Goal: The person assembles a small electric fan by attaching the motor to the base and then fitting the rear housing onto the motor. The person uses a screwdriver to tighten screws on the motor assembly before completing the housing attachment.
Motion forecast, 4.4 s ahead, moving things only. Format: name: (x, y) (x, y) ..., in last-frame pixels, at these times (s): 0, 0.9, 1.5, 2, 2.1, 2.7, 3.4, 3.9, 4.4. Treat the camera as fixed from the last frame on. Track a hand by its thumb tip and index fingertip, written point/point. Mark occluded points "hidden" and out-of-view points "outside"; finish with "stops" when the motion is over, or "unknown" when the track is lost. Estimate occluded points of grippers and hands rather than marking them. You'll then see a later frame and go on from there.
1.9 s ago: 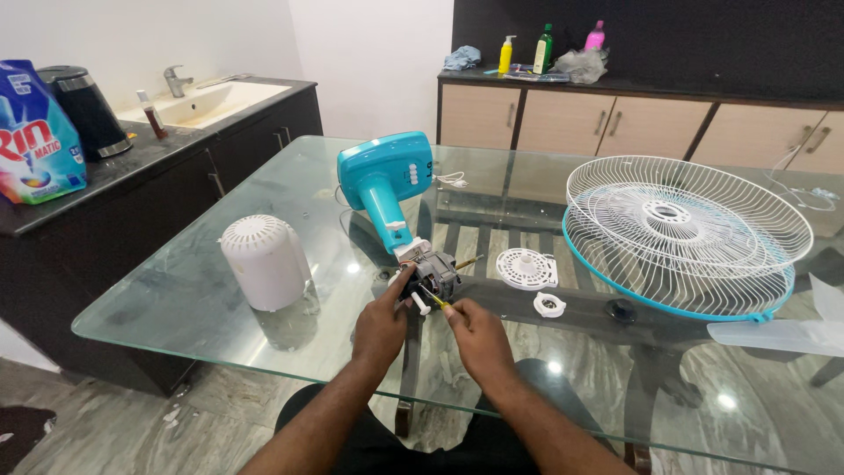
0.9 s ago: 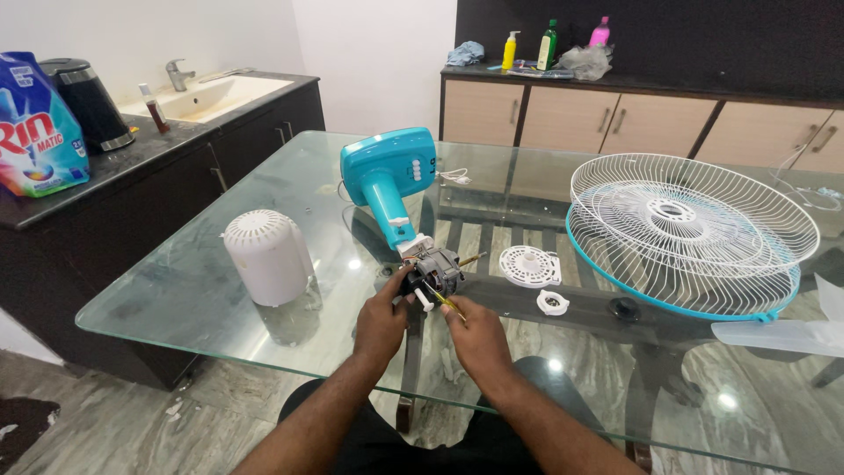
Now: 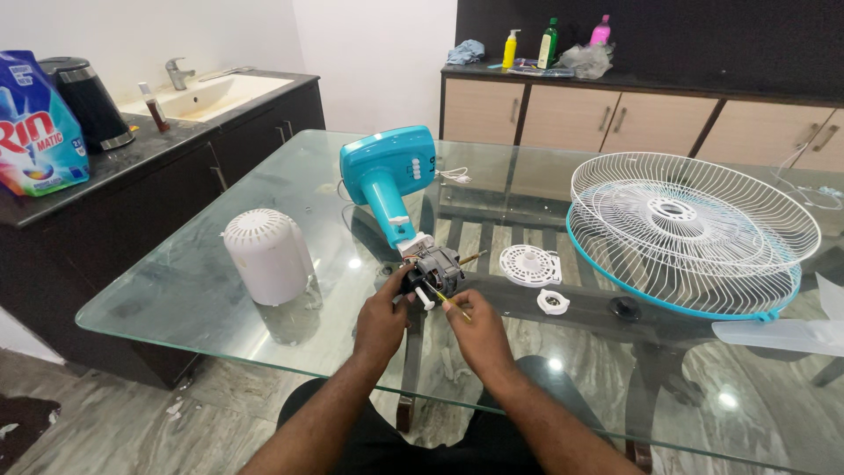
yellow-handled screwdriver: (448, 302) (447, 300) (444, 297) (485, 290) (494, 292) (476, 300) (479, 317) stops
right hand: (446, 303)/(451, 304) (443, 304)/(446, 302) (447, 300)/(448, 303) (482, 297)/(489, 281) (486, 295)/(493, 281) (471, 319)/(470, 306) (510, 303)/(510, 297) (503, 311)/(505, 307) (512, 315)/(512, 310)

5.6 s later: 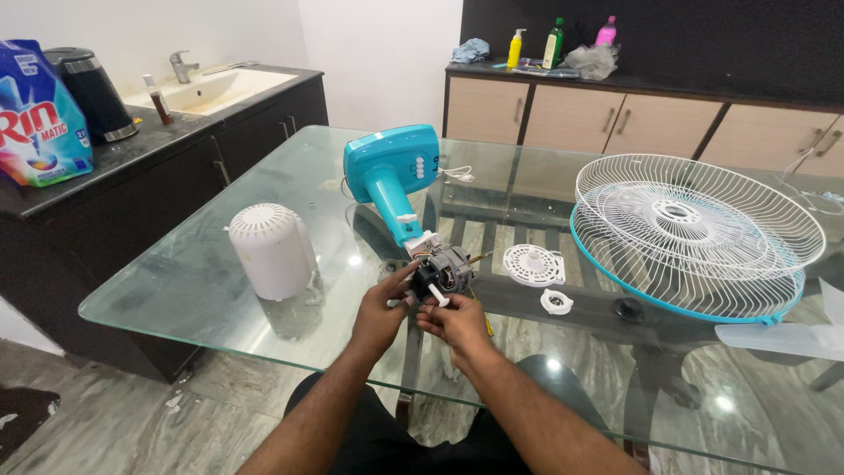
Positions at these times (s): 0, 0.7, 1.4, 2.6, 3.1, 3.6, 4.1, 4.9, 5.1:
right hand: (429, 306)/(428, 303) (431, 299)/(429, 298) (430, 299)/(429, 302) (431, 304)/(424, 310) (434, 305)/(427, 308) (435, 307)/(427, 307) (436, 310)/(427, 308) (473, 322)/(489, 312) (481, 324)/(492, 320)

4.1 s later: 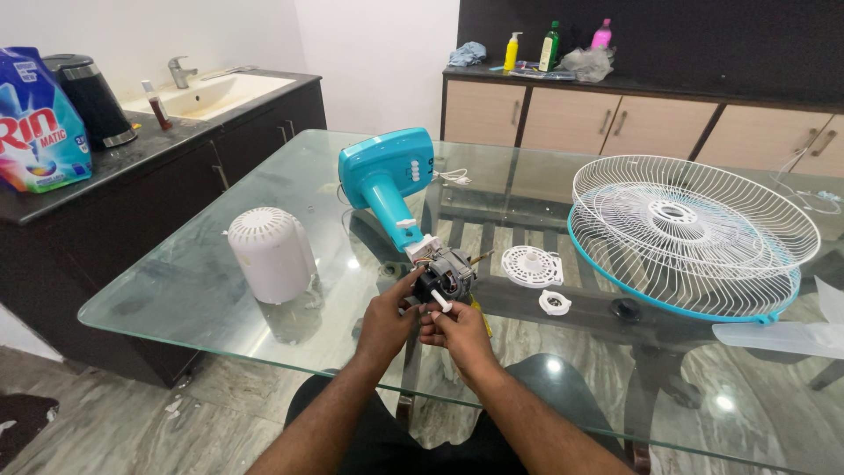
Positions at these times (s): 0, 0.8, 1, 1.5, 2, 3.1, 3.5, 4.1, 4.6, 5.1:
yellow-handled screwdriver: (480, 317) (480, 312) (482, 319) (458, 317) stops
right hand: (435, 312)/(425, 311) (472, 324)/(487, 314) (479, 326)/(491, 322) (471, 328)/(466, 313) (471, 326)/(465, 317) (467, 327)/(462, 314) (464, 329)/(464, 319) stops

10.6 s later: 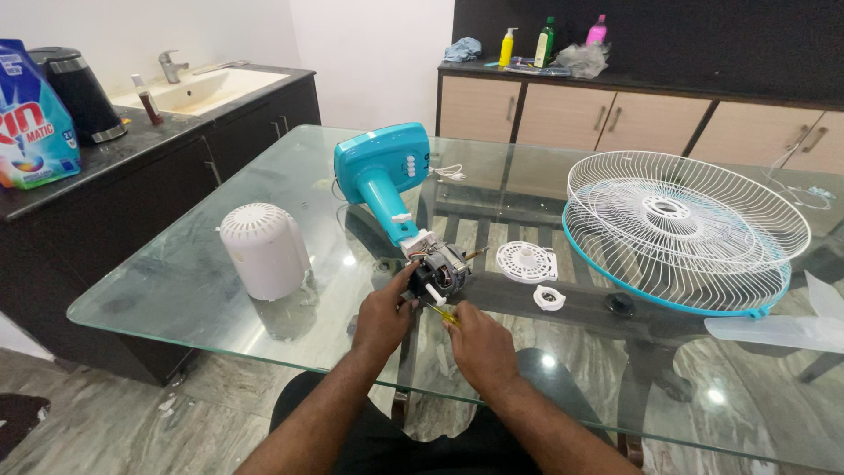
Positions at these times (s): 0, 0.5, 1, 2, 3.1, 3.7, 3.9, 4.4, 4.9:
right hand: (446, 322)/(459, 320) (444, 322)/(457, 322) (445, 322)/(457, 324) (444, 322)/(454, 323) (441, 320)/(453, 327) (444, 326)/(455, 323) (442, 325)/(451, 323) (436, 316)/(435, 329) (431, 320)/(440, 317)

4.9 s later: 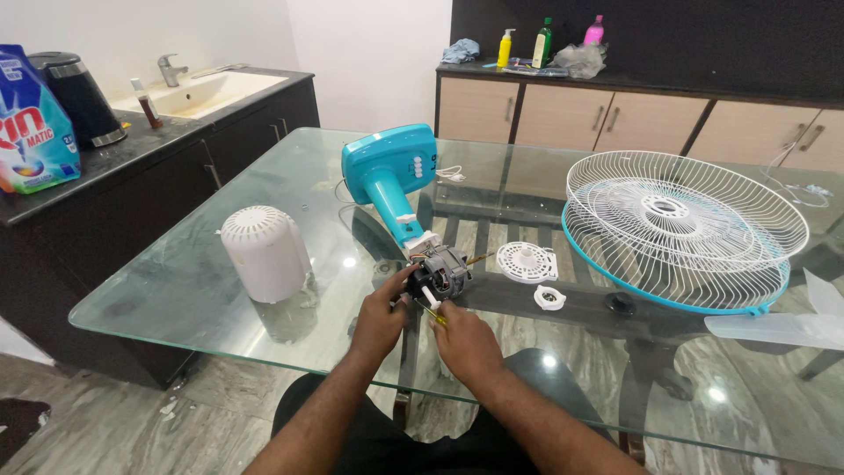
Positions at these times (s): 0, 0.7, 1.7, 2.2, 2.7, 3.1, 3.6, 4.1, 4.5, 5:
yellow-handled screwdriver: (438, 318) (432, 318) (435, 318) (433, 316) (434, 317) (428, 316) (429, 316) (440, 327) (485, 320) (522, 308)
right hand: (433, 323)/(443, 319) (428, 315)/(424, 327) (429, 321)/(440, 319) (429, 316)/(431, 328) (428, 317)/(439, 319) (426, 317)/(433, 322) (427, 315)/(428, 332) (432, 329)/(442, 325) (477, 324)/(488, 319) (517, 312)/(524, 303)

